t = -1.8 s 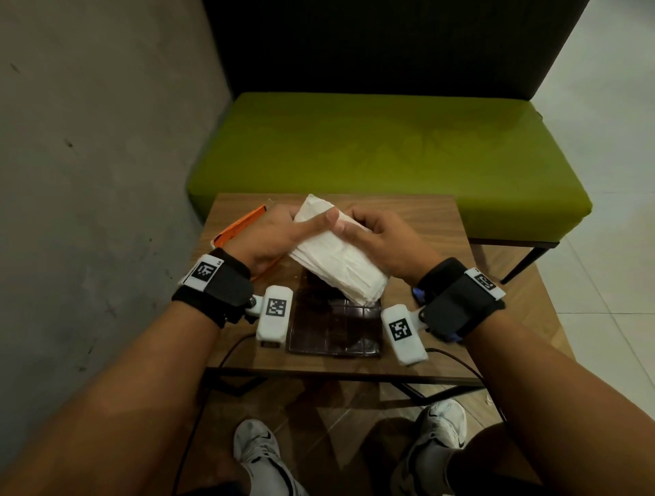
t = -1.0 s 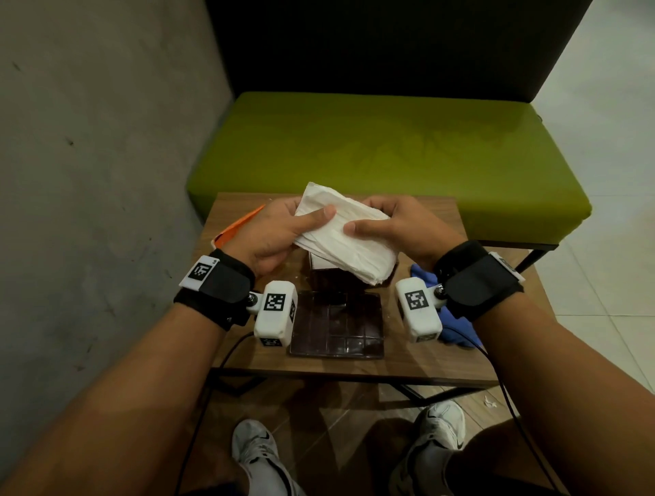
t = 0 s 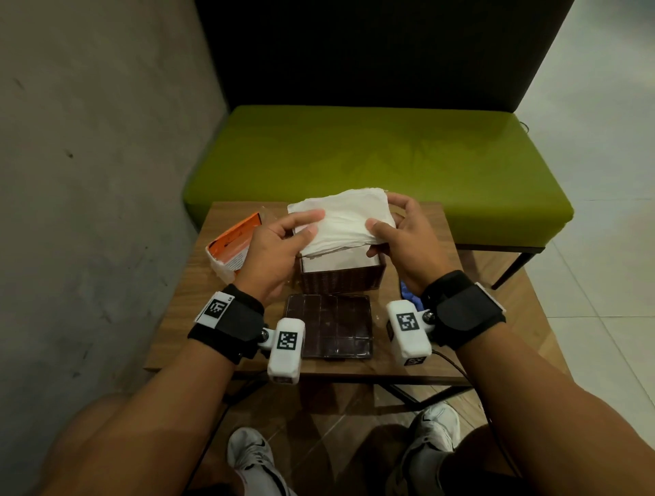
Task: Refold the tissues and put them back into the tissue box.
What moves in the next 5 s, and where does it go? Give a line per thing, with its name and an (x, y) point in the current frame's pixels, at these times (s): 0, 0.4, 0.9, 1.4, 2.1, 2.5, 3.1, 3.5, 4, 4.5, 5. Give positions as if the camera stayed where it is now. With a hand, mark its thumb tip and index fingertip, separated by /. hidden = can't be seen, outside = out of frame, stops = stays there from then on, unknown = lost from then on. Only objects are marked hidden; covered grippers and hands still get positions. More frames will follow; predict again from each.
stack of white tissues: (342, 221) (343, 220) (340, 216) (343, 234) (336, 269) (334, 238) (337, 246) (337, 245) (335, 247) (336, 226) (339, 226)
left hand: (313, 233)/(321, 216) (324, 227)/(326, 211) (313, 246)/(316, 216) (316, 226)/(322, 240) (354, 241)/(340, 219) (322, 210)/(328, 212) (316, 215)/(333, 219) (316, 211)/(333, 214) (323, 208)/(296, 195) (315, 209)/(314, 202) (305, 211)/(280, 210)
right hand: (369, 224)/(382, 201) (365, 225)/(369, 179) (368, 250)/(361, 211) (368, 207)/(358, 218) (342, 231)/(351, 258) (363, 219)/(371, 226) (357, 206)/(359, 219) (354, 204)/(363, 210) (340, 237)/(349, 238) (349, 260)/(352, 216) (362, 229)/(377, 206)

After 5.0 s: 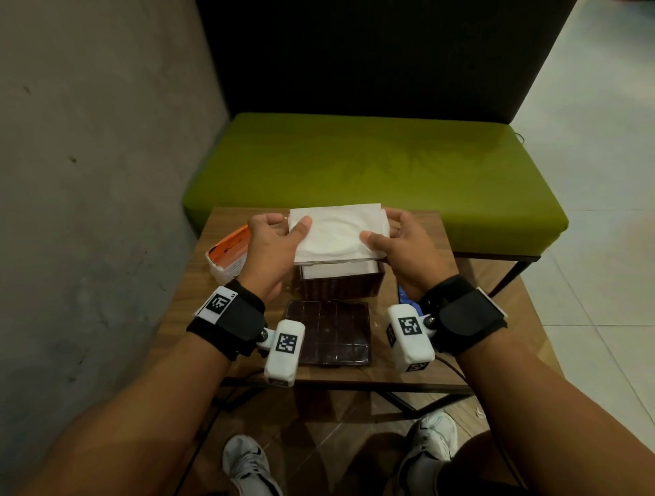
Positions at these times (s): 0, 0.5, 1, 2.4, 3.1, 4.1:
stack of white tissues: (339, 233) (340, 239) (338, 252) (336, 259) stops
left hand: (306, 218)/(281, 217) (315, 250)/(317, 233) (322, 256)/(316, 242) (322, 272)/(312, 255) (314, 270)/(311, 244) (325, 268)/(322, 248)
right hand: (362, 237)/(376, 214) (377, 233)/(377, 224) (368, 247)/(369, 243) (368, 249)/(362, 258) (357, 260)/(345, 252) (357, 262)/(352, 252)

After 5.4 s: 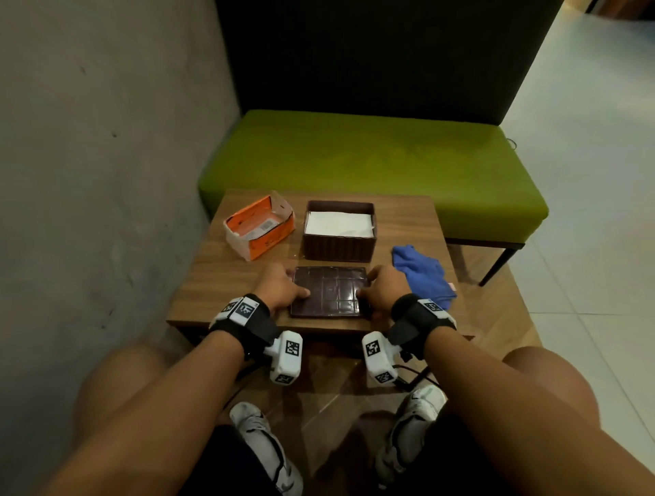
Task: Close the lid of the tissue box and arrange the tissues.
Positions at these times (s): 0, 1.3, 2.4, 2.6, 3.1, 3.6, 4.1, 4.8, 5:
brown woven tissue box: (340, 233) (340, 233) (341, 216) (341, 225) (341, 241) stops
flat dark brown box lid: (330, 291) (339, 222) (338, 237) hidden hidden hidden hidden hidden hidden
left hand: (310, 293)/(303, 278) (311, 223)/(304, 214) (312, 205)/(300, 212) (311, 238)/(303, 229) (316, 236)/(310, 238) (327, 222)/(329, 220) (330, 252)/(308, 202) (325, 257)/(311, 204) (325, 258)/(311, 203)
right hand: (358, 292)/(365, 283) (365, 222)/(372, 220) (379, 217)/(370, 229) (370, 233)/(377, 233) (377, 260)/(371, 259) (355, 218)/(352, 218) (338, 224)/(329, 226) (339, 222)/(340, 219) (343, 210)/(339, 210)

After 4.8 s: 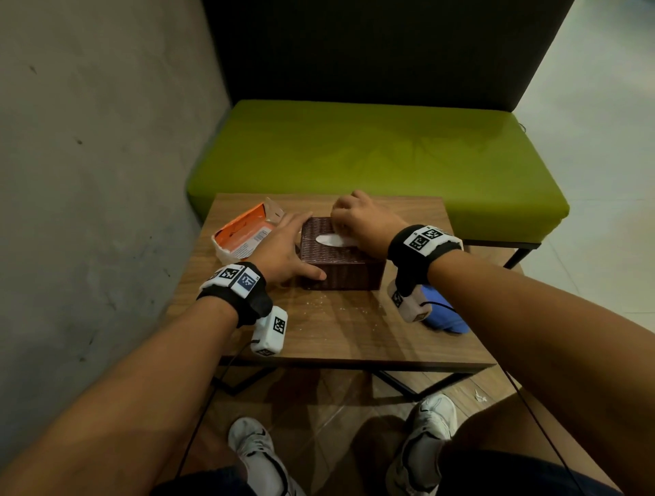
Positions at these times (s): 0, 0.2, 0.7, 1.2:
stack of white tissues: (333, 240) (336, 237) (339, 236) (345, 235)
right hand: (341, 236)/(343, 232) (346, 223)/(341, 223) (340, 229)/(340, 225) (362, 196)/(367, 206)

